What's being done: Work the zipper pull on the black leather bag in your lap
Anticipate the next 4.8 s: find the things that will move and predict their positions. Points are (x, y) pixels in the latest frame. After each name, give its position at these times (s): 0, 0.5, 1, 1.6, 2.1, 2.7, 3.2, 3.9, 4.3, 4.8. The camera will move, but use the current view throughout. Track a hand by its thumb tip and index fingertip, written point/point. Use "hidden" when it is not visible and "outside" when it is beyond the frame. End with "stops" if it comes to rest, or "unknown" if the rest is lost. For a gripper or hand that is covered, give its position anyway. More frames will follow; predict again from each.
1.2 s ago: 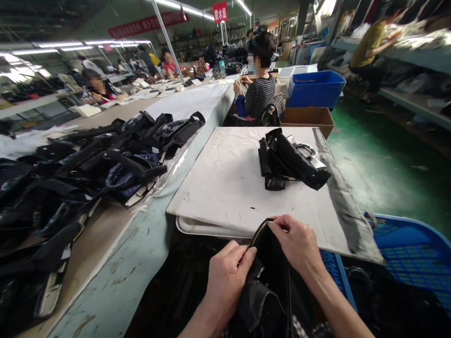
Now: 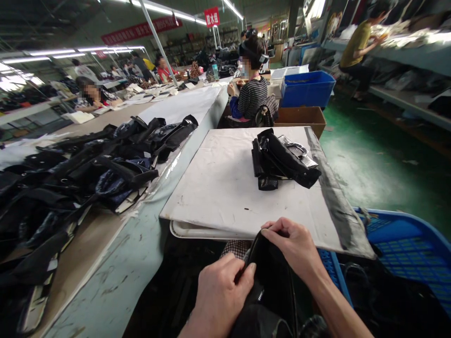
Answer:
black leather bag: (268, 297) (272, 301) (271, 301) (270, 306) (269, 320) (280, 333) (261, 319) (255, 324) outside outside
left hand: (248, 265)/(242, 286) (253, 256)/(251, 272) (255, 252)/(255, 263) (261, 238)/(256, 251) (262, 249)/(249, 266) (254, 301)/(246, 329) (254, 251)/(251, 253) (238, 253)/(242, 251) (263, 293)/(286, 297) (300, 293)/(299, 300)
right hand: (264, 231)/(270, 238) (263, 231)/(269, 238) (264, 231)/(269, 238) (266, 234)/(273, 241) (264, 241)/(271, 246) (263, 249)/(270, 254) (252, 244)/(262, 248) (266, 332)/(285, 270) outside/(284, 304) outside/(299, 300)

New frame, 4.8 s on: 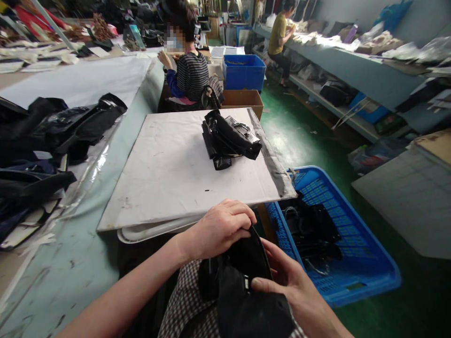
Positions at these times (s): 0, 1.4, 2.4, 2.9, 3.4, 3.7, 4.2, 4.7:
black leather bag: (245, 289) (240, 292) (236, 290) (238, 286) (241, 283) (239, 282) (237, 281) (234, 285)
left hand: (250, 233)/(250, 237) (223, 243)/(226, 250) (221, 239)/(220, 247) (221, 236)/(220, 245) (224, 236)/(221, 246) (225, 240)/(222, 250) (221, 240)/(218, 249) (221, 239)/(217, 251)
right hand: (255, 281)/(251, 239) (256, 271)/(258, 259) (256, 264)/(255, 269) (254, 251)/(263, 257) (252, 250)/(243, 241) (242, 245)/(233, 233) (239, 242)/(228, 243) (238, 248)/(222, 247)

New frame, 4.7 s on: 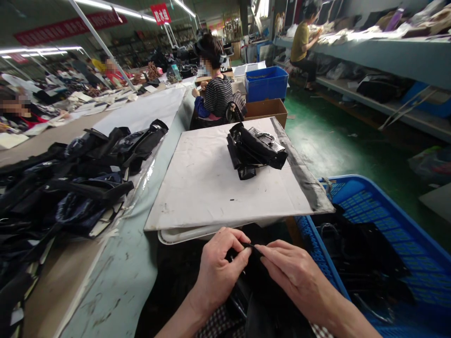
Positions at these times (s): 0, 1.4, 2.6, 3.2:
black leather bag: (262, 299) (255, 291) (250, 277) (249, 288)
left hand: (248, 248)/(244, 259) (236, 245)/(236, 254) (231, 254)/(236, 241) (232, 256)/(239, 244)
right hand: (266, 259)/(249, 256) (249, 252)/(242, 248) (247, 236)/(237, 238) (245, 245)/(244, 249)

